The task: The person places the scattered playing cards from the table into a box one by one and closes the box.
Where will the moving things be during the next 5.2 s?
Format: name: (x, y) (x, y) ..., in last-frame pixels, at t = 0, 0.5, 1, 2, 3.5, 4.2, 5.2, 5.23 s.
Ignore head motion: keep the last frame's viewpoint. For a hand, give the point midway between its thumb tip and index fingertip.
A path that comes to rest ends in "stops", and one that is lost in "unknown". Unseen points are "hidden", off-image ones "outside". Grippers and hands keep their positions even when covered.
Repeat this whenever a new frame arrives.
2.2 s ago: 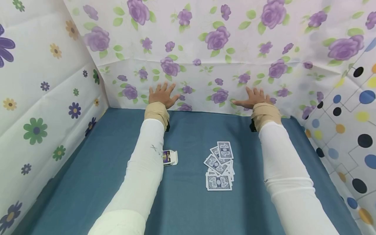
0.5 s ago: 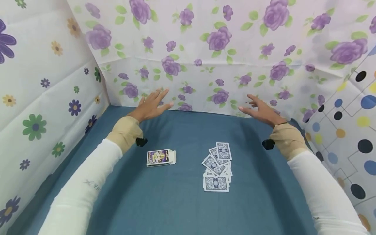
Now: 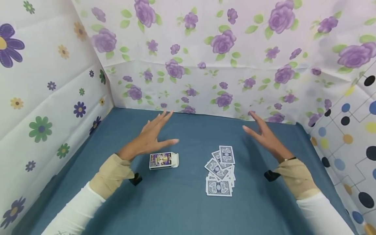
purple playing card box: (162, 160) (162, 160) (164, 155) (166, 152) (166, 154) (167, 155) (183, 146) (183, 146)
blue-backed playing card: (227, 155) (227, 155) (225, 153) (228, 151) (238, 140) (224, 147) (210, 142) (210, 142)
left hand: (172, 125) (165, 156) (165, 158) (165, 158) (164, 157) (168, 155) (183, 149) (183, 149)
right hand: (244, 120) (231, 152) (228, 157) (232, 154) (242, 142) (230, 145) (215, 140) (215, 140)

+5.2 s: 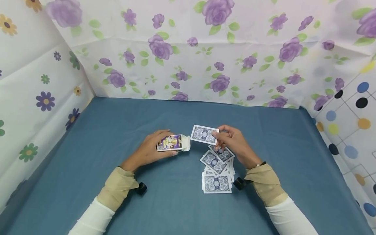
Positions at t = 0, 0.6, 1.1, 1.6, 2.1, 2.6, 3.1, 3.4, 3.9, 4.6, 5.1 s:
purple playing card box: (171, 143) (171, 132) (172, 131) (172, 132) (171, 132) (172, 135) (173, 135) (174, 136) (178, 138) (183, 141) (185, 143)
blue-backed playing card: (205, 135) (199, 128) (200, 129) (200, 133) (200, 133) (200, 136) (197, 135) (194, 137) (194, 140) hidden hidden
left hand: (174, 143) (174, 135) (175, 134) (175, 134) (174, 134) (176, 138) (177, 137) (178, 138) (181, 140) (186, 143) (187, 145)
right hand: (211, 132) (207, 126) (207, 126) (206, 130) (205, 130) (205, 131) (203, 131) (200, 133) (196, 134) (193, 139) (194, 143)

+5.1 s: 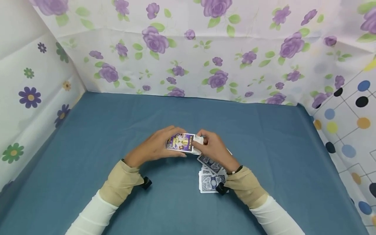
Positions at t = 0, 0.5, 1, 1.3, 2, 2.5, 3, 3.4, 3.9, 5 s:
purple playing card box: (182, 142) (179, 139) (177, 138) (175, 136) (168, 134) (168, 133) (168, 133) (168, 134) stops
blue-backed playing card: (218, 151) (218, 151) (218, 151) (218, 151) (218, 151) (217, 148) (216, 147) (216, 144) (216, 143) (211, 131)
left hand: (184, 145) (181, 141) (179, 140) (177, 138) (172, 137) stops
right hand: (191, 142) (190, 137) (200, 131) (208, 129) (215, 136) (218, 146) (218, 149) (218, 146) (216, 139) (212, 127)

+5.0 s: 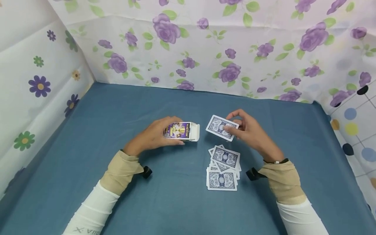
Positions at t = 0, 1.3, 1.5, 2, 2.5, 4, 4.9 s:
purple playing card box: (179, 131) (178, 131) (179, 133) (180, 135) (180, 134) (184, 138) (187, 140)
blue-backed playing card: (222, 128) (208, 136) (208, 137) (209, 136) (205, 137) (201, 142) (204, 140)
left hand: (181, 132) (181, 134) (181, 134) (183, 137) (184, 137) (187, 141) (189, 142)
right hand: (223, 123) (209, 131) (207, 132) (208, 130) (205, 131) (198, 136) (196, 140)

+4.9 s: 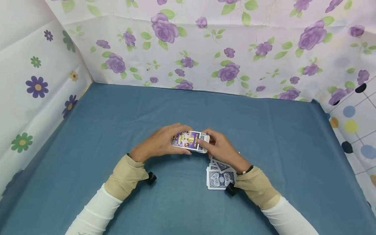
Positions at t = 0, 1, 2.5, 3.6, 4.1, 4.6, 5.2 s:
blue-backed playing card: hidden hidden (224, 156) (226, 149) (224, 137) (219, 133) (211, 140)
right hand: (195, 139) (196, 141) (226, 154) (229, 146) (227, 137) (222, 130) (212, 135)

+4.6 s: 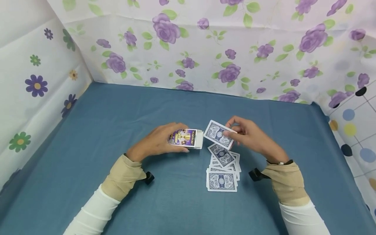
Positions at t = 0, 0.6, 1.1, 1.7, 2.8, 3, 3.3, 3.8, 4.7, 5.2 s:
purple playing card box: (183, 137) (183, 137) (184, 138) (185, 139) (185, 139) (185, 139) (184, 139) (185, 140) (187, 143) (188, 144)
blue-backed playing card: (220, 134) (212, 142) (210, 143) (206, 143) (203, 142) (202, 141) (201, 142) (201, 143) hidden hidden
right hand: (222, 132) (213, 136) (209, 137) (206, 135) (205, 133) (204, 134) (203, 136) (200, 137) (197, 142) (196, 142)

